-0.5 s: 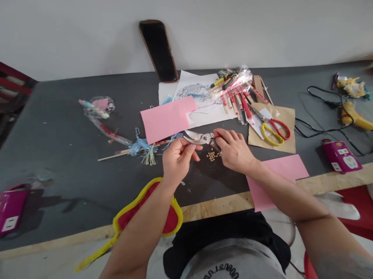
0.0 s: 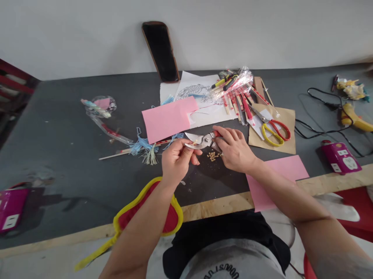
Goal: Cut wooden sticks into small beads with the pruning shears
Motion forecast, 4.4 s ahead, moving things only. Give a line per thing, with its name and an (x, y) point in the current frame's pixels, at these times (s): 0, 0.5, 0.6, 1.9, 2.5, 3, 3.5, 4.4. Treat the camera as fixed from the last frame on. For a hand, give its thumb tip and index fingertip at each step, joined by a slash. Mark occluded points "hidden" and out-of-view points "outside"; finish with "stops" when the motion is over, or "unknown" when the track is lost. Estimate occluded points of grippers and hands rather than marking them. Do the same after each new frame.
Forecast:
left hand: (193, 143)/(194, 147) (196, 145)/(197, 150) (196, 145)/(197, 151) (196, 144)/(196, 148) (197, 144)/(197, 149) (197, 144)/(198, 149) (197, 145)/(199, 151) (197, 144)/(201, 151)
right hand: (220, 150)/(213, 142) (219, 149)/(213, 142) (221, 150)/(214, 143) (222, 146)/(215, 142) (222, 148)/(215, 141) (221, 149)/(215, 140) (220, 145)/(212, 130) (225, 151)/(213, 132)

